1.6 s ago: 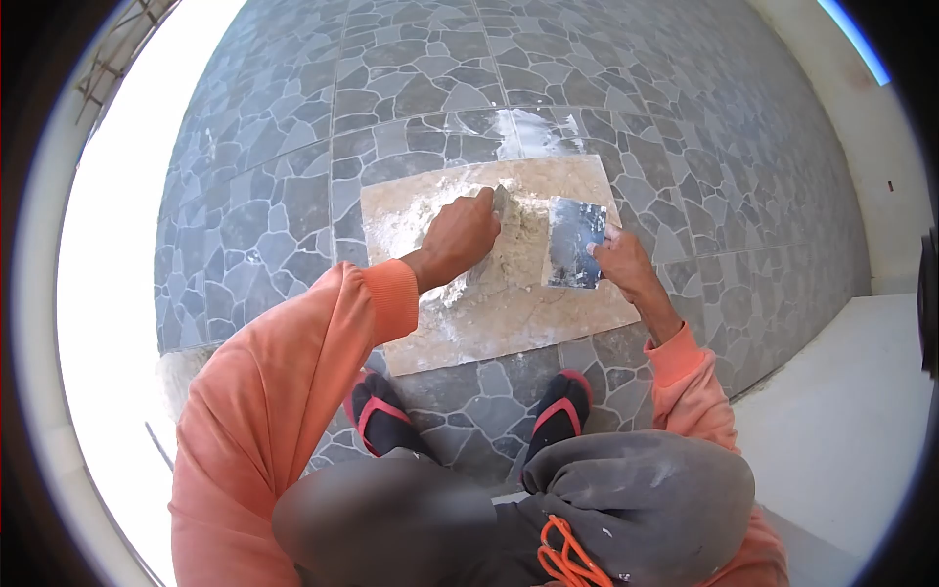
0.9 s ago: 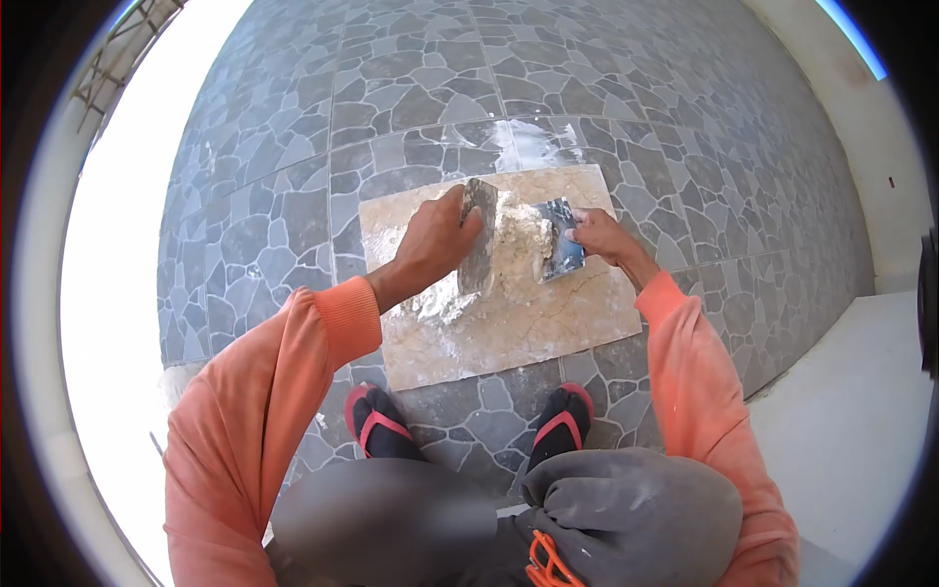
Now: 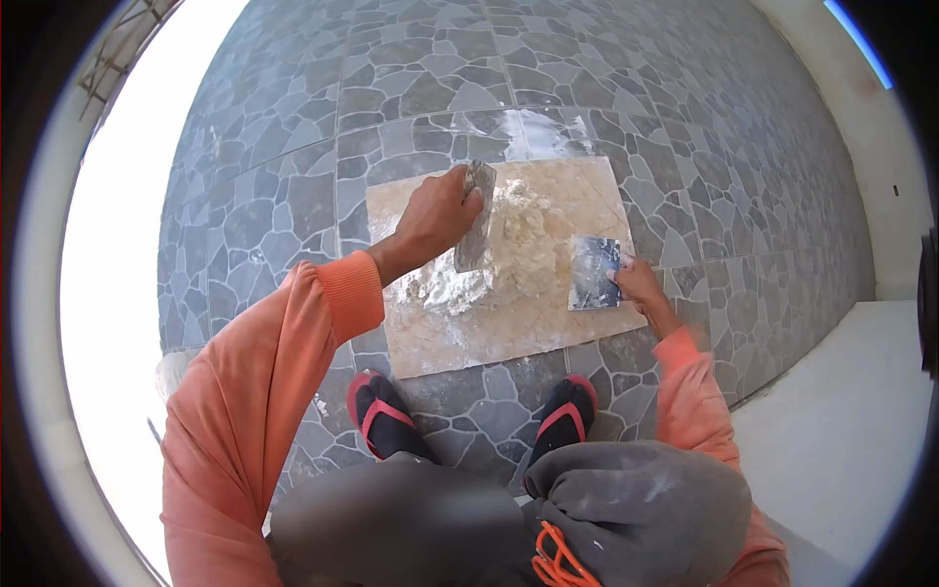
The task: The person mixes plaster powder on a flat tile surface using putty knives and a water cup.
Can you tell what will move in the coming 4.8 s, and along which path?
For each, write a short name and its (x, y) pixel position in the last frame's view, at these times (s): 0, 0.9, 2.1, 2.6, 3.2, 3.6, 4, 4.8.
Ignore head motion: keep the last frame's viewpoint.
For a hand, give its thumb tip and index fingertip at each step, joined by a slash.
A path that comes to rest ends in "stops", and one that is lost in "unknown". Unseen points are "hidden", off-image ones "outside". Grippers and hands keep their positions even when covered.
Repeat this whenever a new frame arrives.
large gray metal putty knife: (474, 220) (496, 243) (494, 250) (457, 241) (489, 248) (484, 233) (460, 227) (437, 216)
dark blue steel putty knife: (596, 273) (528, 246) (514, 261) (600, 276) (529, 269) (518, 244) (590, 215) (513, 238)
left hand: (477, 190)/(463, 186) (497, 223)/(483, 217) (503, 238)/(489, 228) (465, 217)/(451, 211) (499, 223)/(484, 219) (489, 207)/(476, 200) (458, 205)/(446, 203) (431, 184)/(422, 181)
right hand: (609, 275)/(601, 262) (540, 247)/(532, 230) (514, 261)/(509, 253) (611, 279)/(603, 265) (541, 265)/(537, 260) (537, 250)/(532, 243) (609, 211)/(599, 204) (535, 267)/(529, 257)

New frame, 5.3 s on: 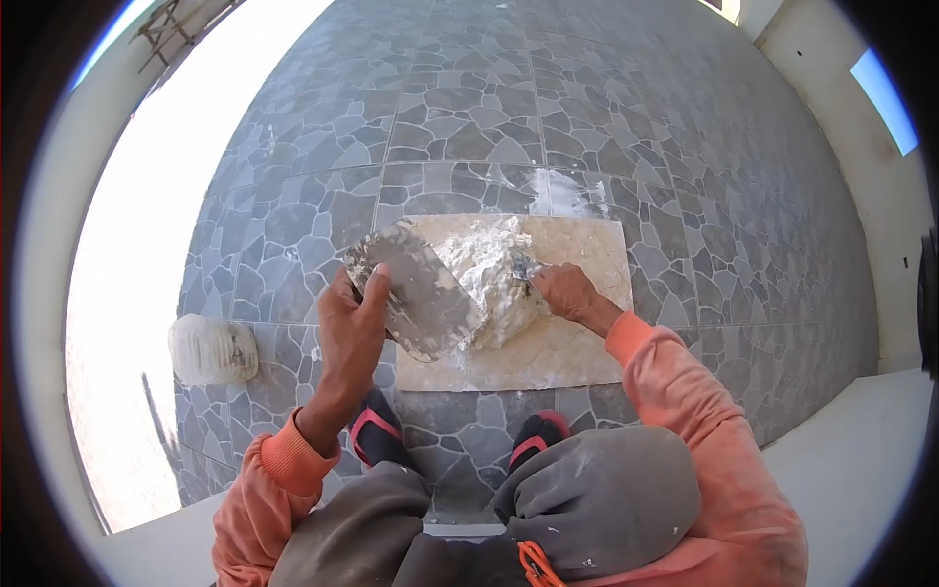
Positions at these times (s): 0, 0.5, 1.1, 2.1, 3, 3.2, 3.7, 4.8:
large gray metal putty knife: (415, 293) (390, 403) (404, 373) (391, 349) (329, 367) (328, 371) (354, 370) (318, 396)
dark blue steel putty knife: (525, 270) (541, 300) (564, 225) (519, 274) (405, 220) (409, 251) (448, 270) (408, 331)
left hand: (380, 272)/(386, 275) (344, 390)/(358, 384) (370, 360)/(380, 351) (357, 336)/(365, 330) (299, 366)/(307, 359) (298, 371)/(305, 363) (322, 367)/(327, 356) (284, 398)/(290, 387)
right hand: (545, 281)/(541, 279) (552, 311)/(548, 308) (576, 212)/(572, 205) (550, 291)/(531, 284) (406, 205)/(393, 206) (418, 239)/(406, 244) (487, 254)/(469, 262) (399, 314)/(399, 321)

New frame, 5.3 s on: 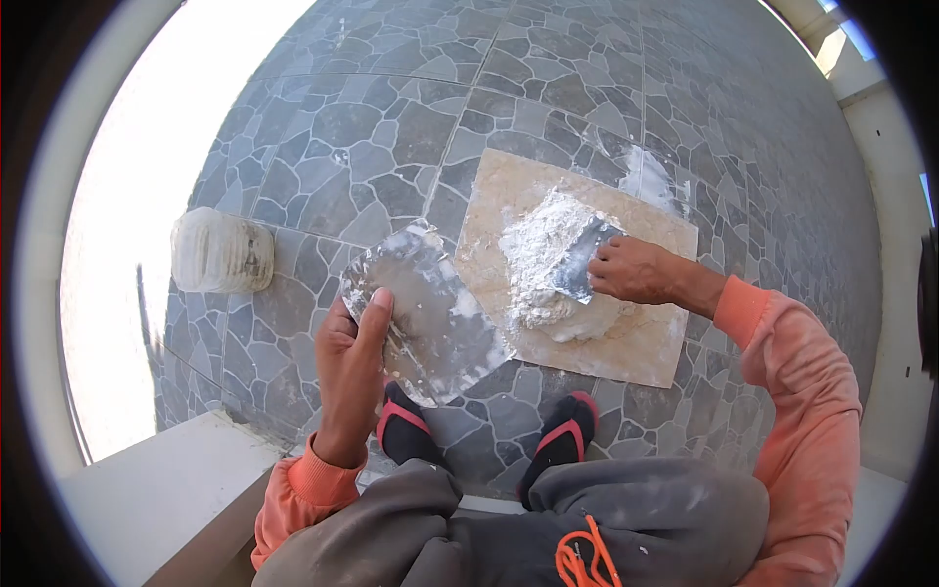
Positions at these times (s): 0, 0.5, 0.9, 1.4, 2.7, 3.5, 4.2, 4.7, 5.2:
large gray metal putty knife: (425, 316) (599, 168) (645, 256) (669, 271) (636, 263) (617, 247) (585, 242) (577, 240) (572, 250)
dark blue steel putty knife: (584, 260) (660, 251) (653, 287) (672, 266) (656, 286) (685, 269) (636, 271) (636, 272) (620, 287)
left hand: (382, 296)/(393, 283) (628, 127)/(604, 132) (659, 232)/(650, 220) (690, 242)/(676, 227) (646, 237)/(630, 228) (589, 237)/(596, 236) (549, 227)/(568, 221) (530, 227)/(548, 221) (531, 230)/(551, 227)
right hand: (610, 285)/(606, 280) (672, 243)/(667, 230) (670, 272)/(659, 271) (678, 252)/(669, 252) (677, 281)/(669, 277) (711, 275)/(702, 254) (665, 292)/(661, 267) (668, 302)/(659, 269) (657, 318)/(641, 286)

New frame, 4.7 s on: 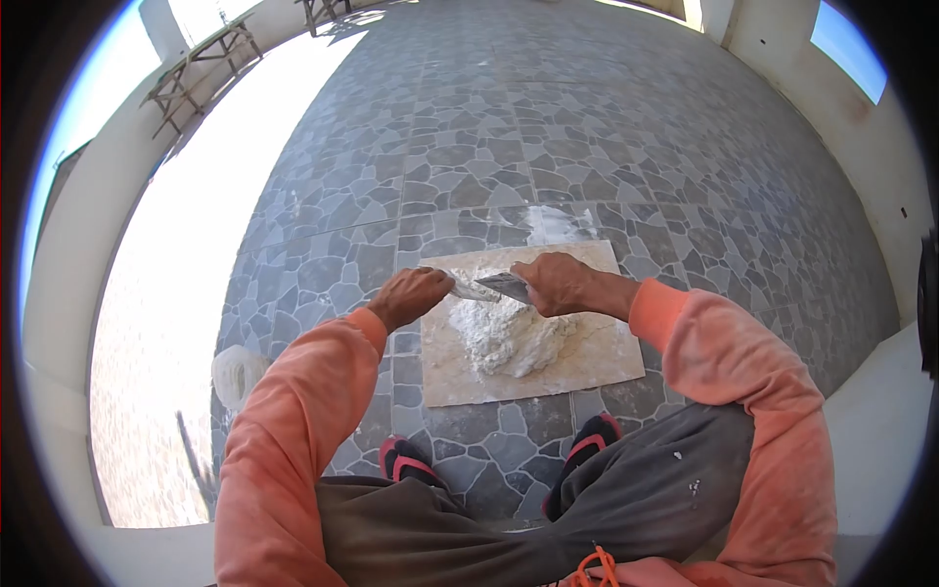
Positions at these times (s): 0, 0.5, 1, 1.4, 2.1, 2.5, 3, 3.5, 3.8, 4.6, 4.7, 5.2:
large gray metal putty knife: (469, 288) (469, 295) (489, 301) (500, 302) (455, 272) (473, 283) (479, 291) (443, 267) (436, 263) (447, 268) (445, 268) (436, 268)
dark blue steel putty knife: (506, 286) (499, 301) (510, 294) (518, 281) (518, 284) (529, 279) (517, 277) (511, 284) (498, 286) (531, 273) (531, 265) (551, 235)
left hand: (435, 292)/(446, 284) (437, 293)/(449, 287) (454, 299)/(468, 291) (470, 303)/(481, 294) (449, 262)/(440, 258) (447, 289)/(456, 282) (451, 298)/(462, 288) (430, 252)/(428, 253) (417, 251)/(424, 248) (426, 248)/(434, 242) (423, 249)/(430, 242) (405, 246)/(416, 254)
right hand: (538, 294)/(525, 277) (535, 308)/(517, 294) (543, 301)/(525, 286) (551, 288)/(537, 275) (556, 286)/(538, 276) (562, 285)/(548, 267) (547, 287)/(537, 274) (540, 296)/(529, 278) (527, 303)/(519, 283) (545, 264)/(546, 249) (546, 251)/(549, 244) (575, 206)/(565, 213)

